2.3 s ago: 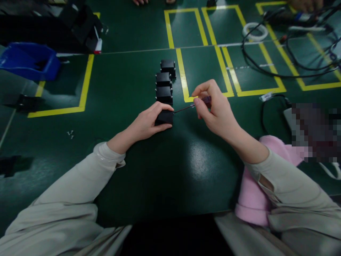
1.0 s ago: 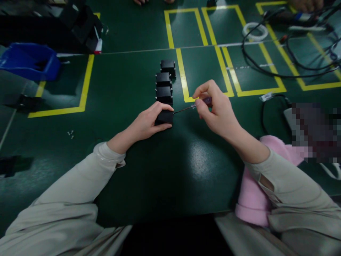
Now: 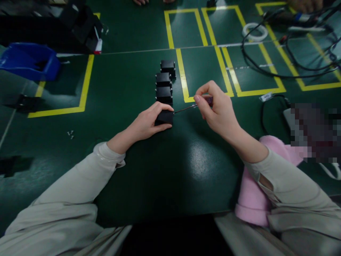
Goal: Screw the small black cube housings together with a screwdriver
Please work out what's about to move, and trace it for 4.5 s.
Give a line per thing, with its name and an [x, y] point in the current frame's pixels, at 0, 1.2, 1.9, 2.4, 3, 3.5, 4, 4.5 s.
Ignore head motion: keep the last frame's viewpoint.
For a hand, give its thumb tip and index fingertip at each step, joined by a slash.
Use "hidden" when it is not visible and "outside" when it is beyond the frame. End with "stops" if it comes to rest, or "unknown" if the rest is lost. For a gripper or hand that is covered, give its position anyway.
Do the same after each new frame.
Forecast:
purple-handled screwdriver: [195, 105] [183, 102] [179, 102] [182, 101] [184, 101] [187, 99] [188, 95] [190, 97]
black cube housing base: [164, 119] [161, 121] [161, 121] [164, 126] stops
left hand: [170, 126]/[172, 112] [167, 126]/[166, 114] [167, 122]/[166, 110] [169, 115]/[168, 113] [172, 113]/[171, 110] [171, 113]/[170, 110] stops
right hand: [193, 97]/[196, 100] [180, 96]/[181, 96] [175, 95]/[174, 94] [180, 99]/[175, 94] [181, 99]/[176, 94] [183, 97]/[180, 93] [187, 89]/[186, 89] [188, 89]/[186, 90]

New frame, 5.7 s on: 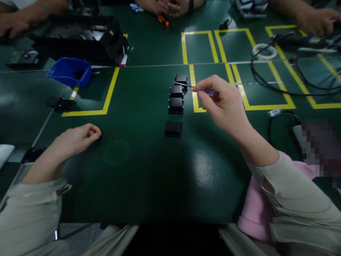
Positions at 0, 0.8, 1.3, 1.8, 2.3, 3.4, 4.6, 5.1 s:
purple-handled screwdriver: [196, 89] [194, 112] [188, 117] [199, 102] [200, 101] [194, 113] [189, 116] [189, 117]
black cube housing base: [173, 131] [172, 130] [173, 132] [172, 129] [171, 131] [169, 142] [101, 171] [59, 166]
black cube housing cover: [173, 127] [173, 126] [182, 129] [202, 108] [207, 106] [203, 112] [196, 117] [194, 118]
left hand: [99, 135]/[98, 134] [172, 135]/[172, 122] [179, 137]/[178, 124] [172, 136]/[170, 121] [168, 138]/[168, 127] [168, 148]/[170, 136] [107, 177]/[106, 164] unknown
right hand: [198, 93]/[193, 94] [192, 128]/[186, 117] [185, 138]/[181, 122] [196, 120]/[201, 108] [201, 115]/[204, 106] [204, 119]/[197, 115] [198, 123]/[194, 119] [198, 124]/[194, 119]

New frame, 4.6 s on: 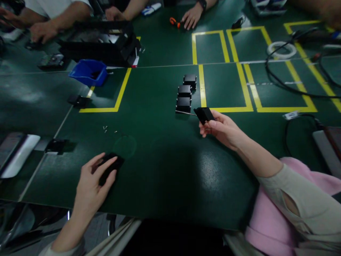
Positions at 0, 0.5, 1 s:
black cube housing base: [110, 164] [75, 157] [47, 151]

